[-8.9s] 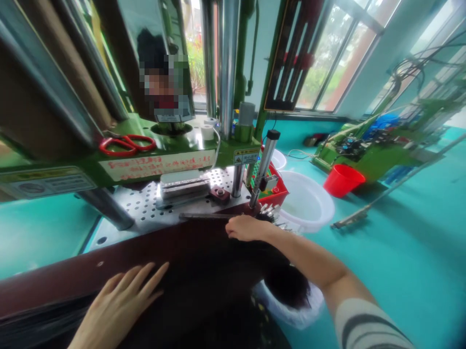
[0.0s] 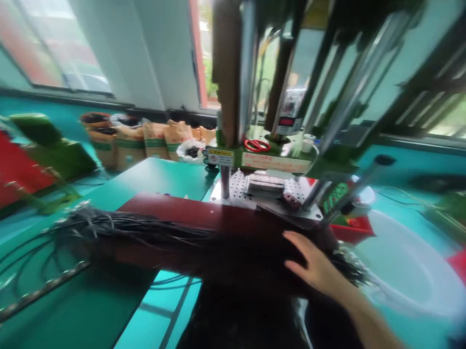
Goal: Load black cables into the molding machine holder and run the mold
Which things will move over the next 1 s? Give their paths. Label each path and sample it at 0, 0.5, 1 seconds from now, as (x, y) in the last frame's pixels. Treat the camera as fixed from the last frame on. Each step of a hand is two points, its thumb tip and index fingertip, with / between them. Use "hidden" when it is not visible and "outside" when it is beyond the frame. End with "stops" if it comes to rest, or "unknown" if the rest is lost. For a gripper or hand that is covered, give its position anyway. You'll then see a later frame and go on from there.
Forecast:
right hand: (292, 263)/(288, 238) (272, 261)/(266, 248) (238, 222)/(230, 202)

